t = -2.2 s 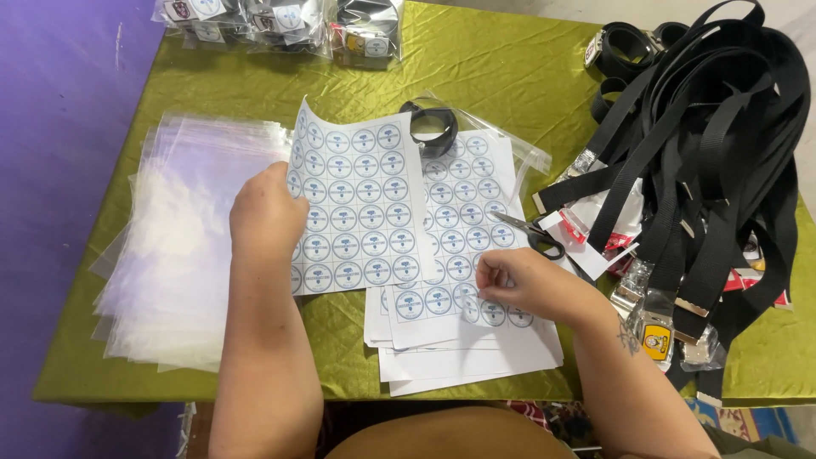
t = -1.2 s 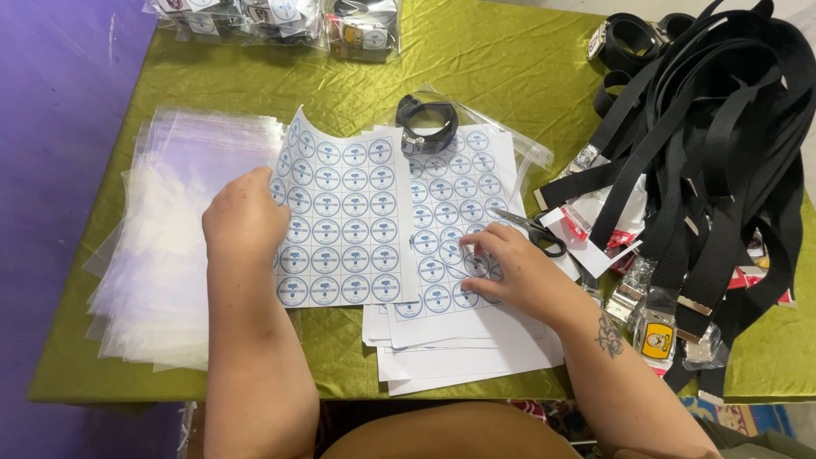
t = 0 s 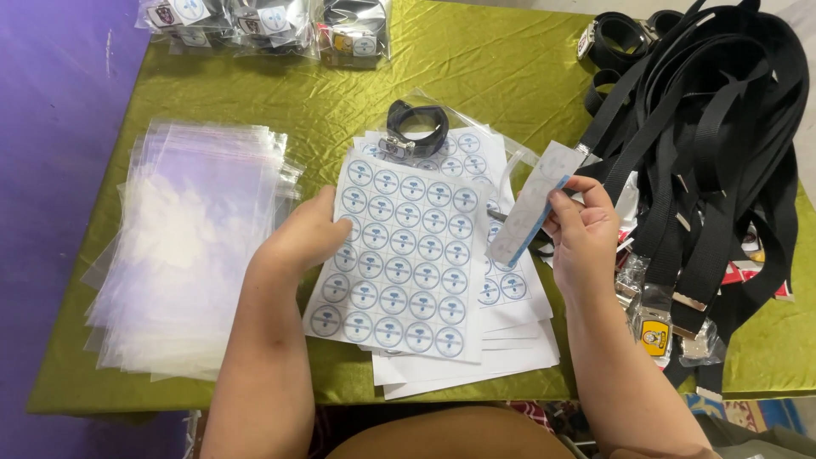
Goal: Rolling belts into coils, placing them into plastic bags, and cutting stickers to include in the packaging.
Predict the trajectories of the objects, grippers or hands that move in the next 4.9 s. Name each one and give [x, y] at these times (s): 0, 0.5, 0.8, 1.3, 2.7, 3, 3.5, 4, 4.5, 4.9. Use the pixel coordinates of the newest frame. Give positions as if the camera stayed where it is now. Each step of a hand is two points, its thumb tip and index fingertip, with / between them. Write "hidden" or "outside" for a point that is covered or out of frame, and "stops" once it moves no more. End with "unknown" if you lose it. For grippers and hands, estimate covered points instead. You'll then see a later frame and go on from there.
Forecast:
sheet of round blue stickers: [402, 258] [428, 292] stops
strip of round blue stickers: [535, 204] [459, 225] [441, 218] [418, 212] [458, 180] [422, 199] [385, 197] [417, 223] stops
black-handled scissors: [502, 217] [515, 224] [519, 227] [527, 224] [561, 152] [511, 156] [456, 249] stops
left hand: [355, 229]/[338, 203] [419, 181]/[456, 211] [416, 190]/[435, 207] [384, 214]/[389, 196] [425, 236]/[401, 148] [435, 204]/[447, 219] [410, 192]/[415, 188] [439, 221]/[422, 194] stops
right hand: [556, 192]/[560, 182] [480, 243]/[486, 220] [533, 236]/[534, 233] [539, 237]/[543, 223] [514, 185]/[528, 174] [481, 182]/[496, 170] [451, 276]/[437, 263] [451, 279]/[430, 264] [452, 278]/[431, 264] [442, 273]/[432, 267]

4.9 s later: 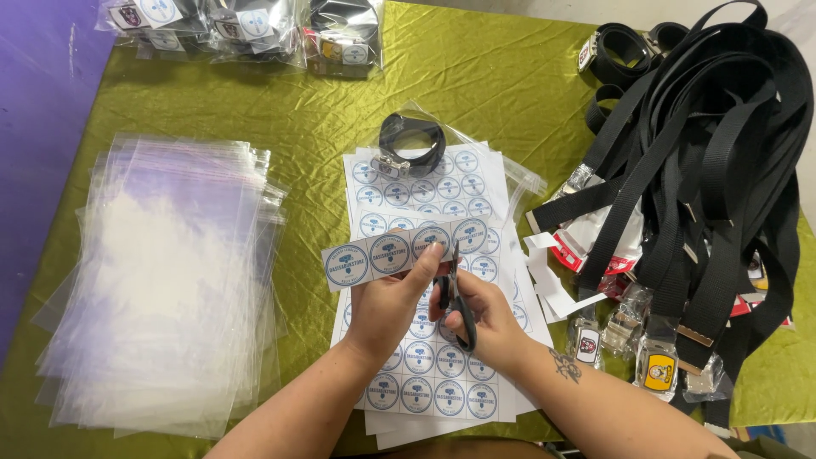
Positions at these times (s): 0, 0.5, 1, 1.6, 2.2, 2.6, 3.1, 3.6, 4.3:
strip of round blue stickers: [408, 251] [405, 250] [405, 250] [415, 253] [331, 207] [418, 243] [420, 289] stops
black-handled scissors: [454, 292] [452, 287] [453, 283] [457, 277] [437, 276] [433, 293] stops
single round blue sticker: hidden hidden hidden [477, 238] [387, 185] [465, 270] [501, 206] [458, 167] [425, 145]
left hand: [438, 252]/[416, 217] [436, 252]/[419, 220] [436, 250]/[418, 222] [437, 257]/[428, 234] [367, 197]/[363, 199] [452, 264]/[444, 265] [401, 222]/[378, 212] [404, 228]/[379, 193] [398, 208]/[391, 186]
right hand: [439, 317]/[427, 301] [432, 310]/[429, 307] [433, 306]/[434, 309] [436, 297]/[436, 302] [447, 297]/[453, 276] [468, 262]/[465, 250] [515, 215]/[507, 200] [466, 173]/[462, 161] [432, 138]/[420, 134]

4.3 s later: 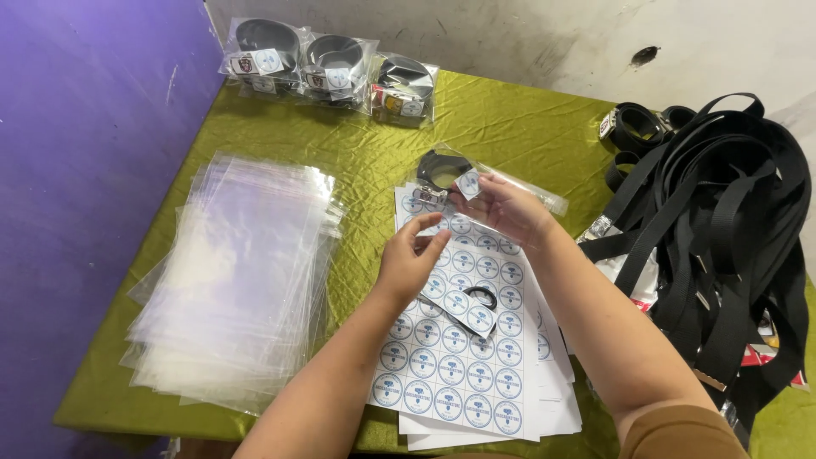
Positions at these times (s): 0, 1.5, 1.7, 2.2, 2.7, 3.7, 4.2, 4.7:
coiled black belt in clear bag: [447, 177] [449, 208] [410, 184] [413, 181] [476, 279] [469, 266] stops
left hand: [448, 232]/[441, 215] [410, 205]/[450, 215] [378, 202]/[411, 194] [348, 215]/[395, 195] [452, 231]/[453, 225] [436, 220]/[433, 220] [435, 224]/[439, 207] [436, 223]/[440, 217]
right hand: [477, 180]/[466, 176] [478, 234]/[474, 224] [549, 209]/[552, 193] [488, 215]/[487, 223] [551, 222]/[551, 228] [546, 230]/[550, 217] [544, 232]/[544, 218] [545, 235]/[536, 235]

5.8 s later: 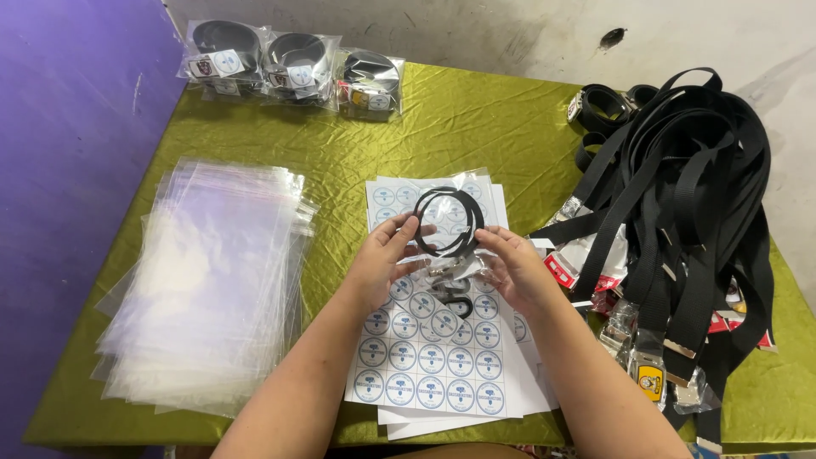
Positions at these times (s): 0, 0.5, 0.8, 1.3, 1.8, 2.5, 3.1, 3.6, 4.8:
coiled black belt in clear bag: [449, 226] [446, 235] [448, 228] [443, 230] [449, 237] [437, 225] [436, 226] [436, 170] [364, 61]
left hand: [415, 217]/[421, 216] [426, 231]/[412, 218] [429, 225]/[431, 230] [425, 232]/[423, 233] [422, 232]/[418, 214] [413, 223]/[418, 228] [421, 225]/[423, 226] [373, 201]/[379, 199] [394, 215]/[396, 208]
right hand: [477, 233]/[473, 235] [461, 241]/[458, 238] [477, 228]/[467, 228] [470, 233]/[464, 228] [468, 242]/[469, 229] [474, 236]/[478, 209] [463, 246]/[477, 214] [465, 180]/[465, 179] [391, 63]/[405, 62]

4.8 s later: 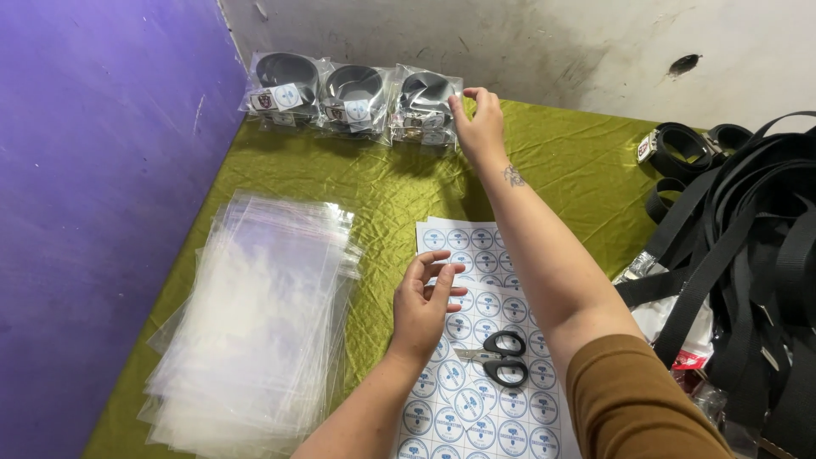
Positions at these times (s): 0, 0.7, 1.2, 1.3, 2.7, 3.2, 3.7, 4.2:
black belt with red and white tag: hidden [644, 328] [644, 328] [644, 328] [674, 333] [676, 295] [616, 296] [608, 311]
bunch of loose black belts: [752, 261] [752, 261] [752, 261] [752, 261] [752, 261] [752, 261] [752, 261] [785, 273]
left hand: [449, 266]/[450, 256] [467, 278]/[470, 273] [479, 296]/[483, 290] [479, 296]/[482, 291] [488, 308]/[489, 302] [488, 308]/[489, 304] [495, 314]/[494, 301] [497, 317]/[501, 309]
right hand: [451, 97]/[463, 95] [657, 230]/[658, 218] [672, 321]/[669, 306] [679, 316]/[670, 301] [665, 356]/[679, 311] [671, 299]/[667, 290] [594, 297]/[610, 278] [677, 285]/[753, 229]

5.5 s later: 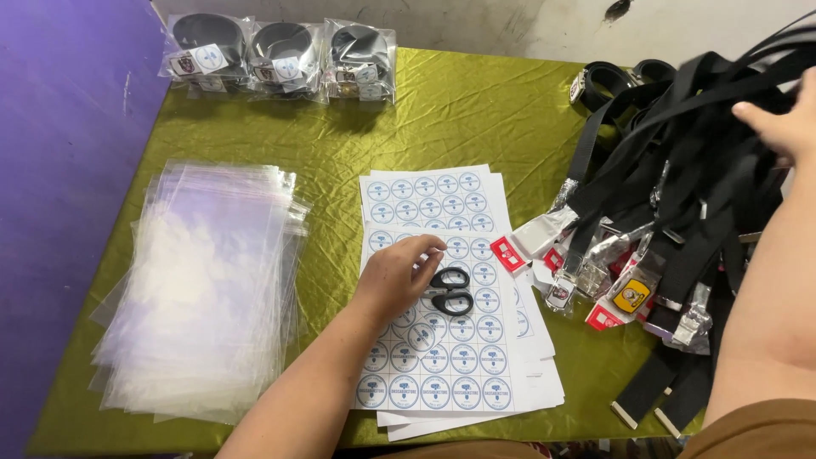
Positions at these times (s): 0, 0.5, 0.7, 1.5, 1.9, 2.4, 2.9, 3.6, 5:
black belt with yellow buckle: [631, 292] [624, 304] [622, 302] [554, 225] [522, 192] [521, 131] [460, 208] [502, 165] [507, 218]
left hand: [439, 259]/[443, 252] [439, 261]/[442, 255] [437, 261]/[442, 254] [507, 227]/[501, 219] [403, 200]/[397, 190] [369, 205]/[362, 195] [417, 227]/[379, 168] [328, 200]/[334, 197] [345, 200]/[354, 199]

